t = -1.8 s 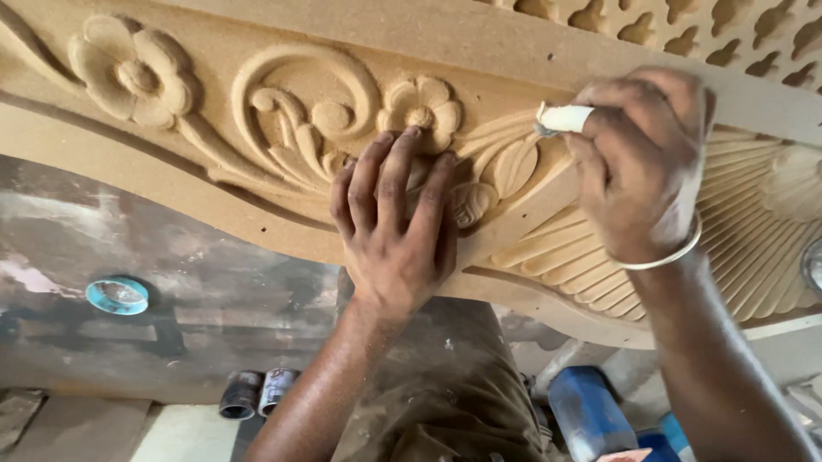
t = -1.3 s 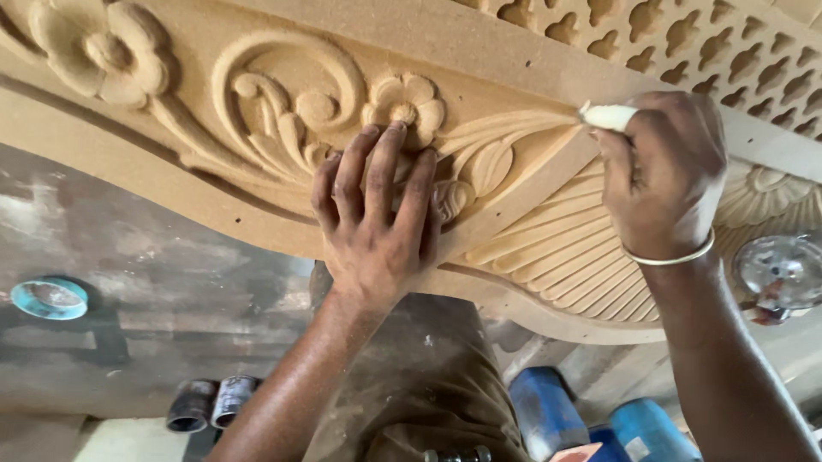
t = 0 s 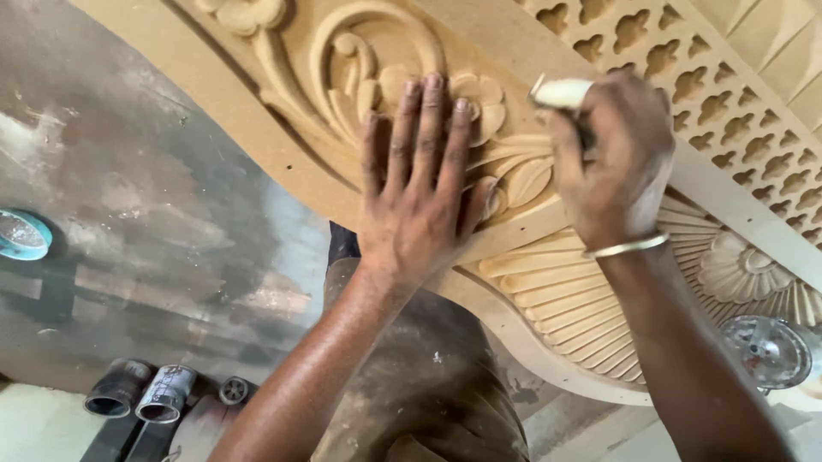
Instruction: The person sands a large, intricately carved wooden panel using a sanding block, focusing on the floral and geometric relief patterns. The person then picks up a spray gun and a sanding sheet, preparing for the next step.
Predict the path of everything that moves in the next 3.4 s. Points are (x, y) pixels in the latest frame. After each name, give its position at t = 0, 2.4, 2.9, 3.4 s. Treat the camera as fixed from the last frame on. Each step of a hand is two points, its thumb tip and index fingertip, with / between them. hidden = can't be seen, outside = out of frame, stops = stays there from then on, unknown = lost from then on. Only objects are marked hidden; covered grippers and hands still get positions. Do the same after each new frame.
small folded dark sandpaper: (575, 122) (355, 59) (329, 64) (303, 68)
right hand: (530, 110)/(550, 99) (356, 128)/(352, 98) (350, 159)/(362, 156) (338, 115)/(318, 85)

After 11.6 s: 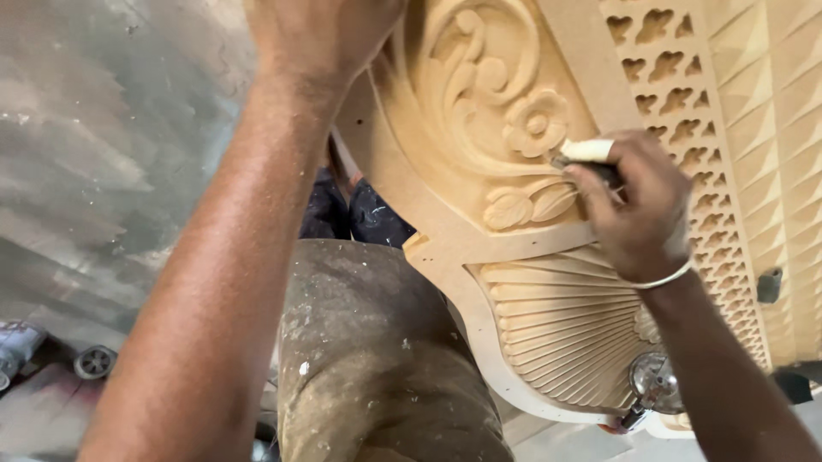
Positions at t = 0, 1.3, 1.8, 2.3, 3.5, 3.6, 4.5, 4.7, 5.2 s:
small folded dark sandpaper: (593, 169) (560, 140) (612, 122) (567, 171) (554, 143) (557, 146) (485, 68) (466, 117) (486, 90)
right hand: (564, 157)/(573, 146) (560, 127)/(576, 126) (565, 125)/(571, 122) (538, 146)/(539, 138) (531, 144)/(562, 123) (534, 142)/(560, 118) (486, 97)/(490, 86) (474, 114)/(479, 101) (504, 99)/(496, 93)

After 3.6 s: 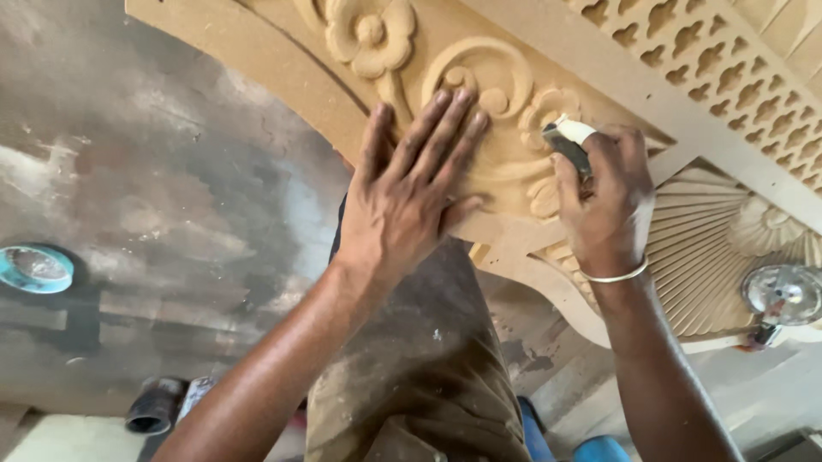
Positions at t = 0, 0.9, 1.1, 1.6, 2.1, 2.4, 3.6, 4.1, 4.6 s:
small folded dark sandpaper: (569, 150) (483, 107) (483, 151) (490, 130) (536, 90) (552, 91) (557, 113) (700, 141) (592, 212)
left hand: (488, 199)/(481, 118) (441, 202)/(422, 137) (440, 199)/(421, 130) (445, 198)/(429, 132) (446, 197)/(428, 131) (442, 200)/(425, 133) (438, 195)/(419, 127) (524, 169)/(524, 83) (531, 165)/(532, 83)
right hand: (548, 151)/(563, 128) (493, 130)/(493, 119) (488, 146)/(489, 134) (508, 132)/(500, 128) (523, 122)/(539, 119) (532, 121)/(534, 117) (538, 118)/(537, 100) (676, 167)/(679, 141) (598, 216)/(600, 203)

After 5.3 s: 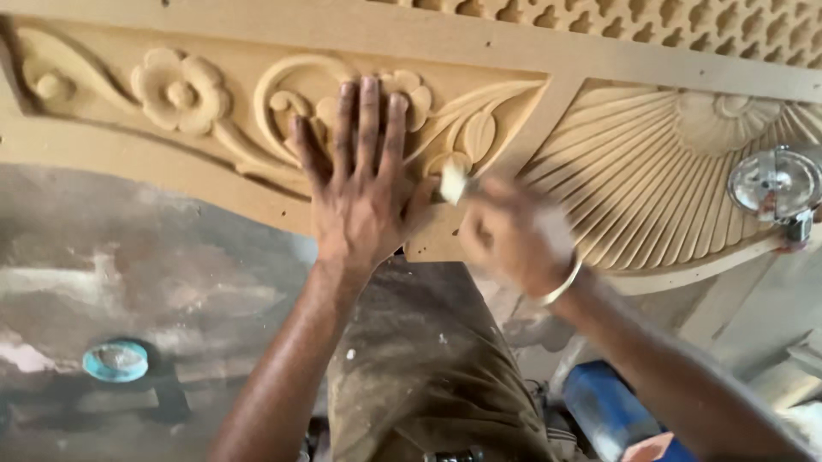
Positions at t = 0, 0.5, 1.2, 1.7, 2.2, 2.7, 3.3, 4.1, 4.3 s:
small folded dark sandpaper: (465, 190) (441, 207) (465, 157) (517, 174) (524, 162) (462, 156) (464, 239) (439, 287) (438, 281)
metal spray gun with orange hose: (776, 189) (776, 189) (776, 189) (776, 189) (776, 189) (776, 189) (776, 189) (816, 167) (702, 203)
left hand: (437, 172)/(391, 99) (345, 168)/(346, 118) (353, 173)/(349, 130) (499, 241)/(492, 187) (474, 193)/(482, 168) (440, 209)/(428, 168) (462, 221)/(463, 205) (460, 284)/(454, 255) (440, 290)/(439, 252)
right hand: (471, 210)/(468, 201) (461, 214)/(444, 193) (490, 205)/(483, 200) (514, 191)/(501, 177) (517, 171)/(529, 148) (463, 155)/(470, 147) (670, 188)/(721, 148) (778, 234)/(798, 207) (694, 273)/(700, 234)

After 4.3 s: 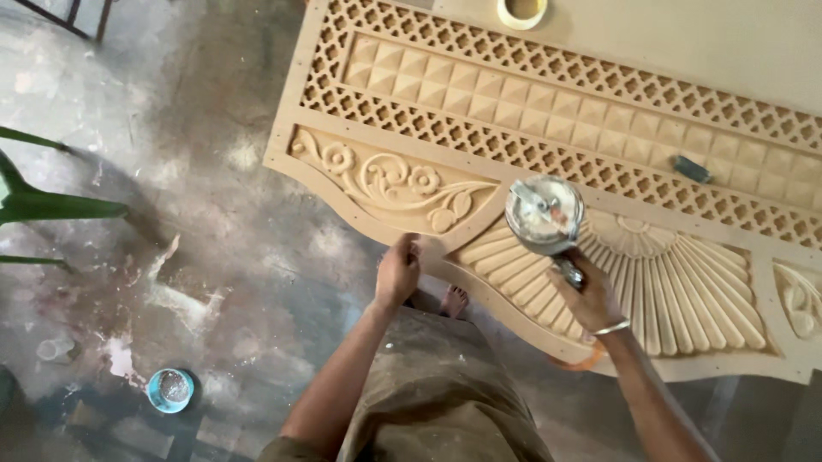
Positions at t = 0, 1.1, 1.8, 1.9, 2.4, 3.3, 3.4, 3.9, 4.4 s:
small folded dark sandpaper: (412, 253) hidden hidden hidden hidden (487, 268) (496, 280) (513, 292) (501, 277)
metal spray gun with orange hose: (547, 225) (355, 116) (305, 116) (332, 137) (554, 157) (709, 268) (728, 273) (717, 279) (717, 279)
left hand: (413, 259)/(416, 236) (292, 169)/(295, 132) (295, 192)/(297, 162) (300, 189)/(303, 156) (410, 226)/(428, 201) (495, 272)/(499, 258) (501, 282)/(508, 270) (518, 286)/(524, 279) (498, 264)/(501, 262)
right hand: (555, 271)/(559, 251) (353, 157)/(354, 167) (315, 159)/(315, 171) (336, 177)/(337, 189) (529, 196)/(523, 201) (683, 309)/(719, 299) (682, 310)/(733, 303) (640, 308)/(687, 305) (503, 280)/(512, 262)

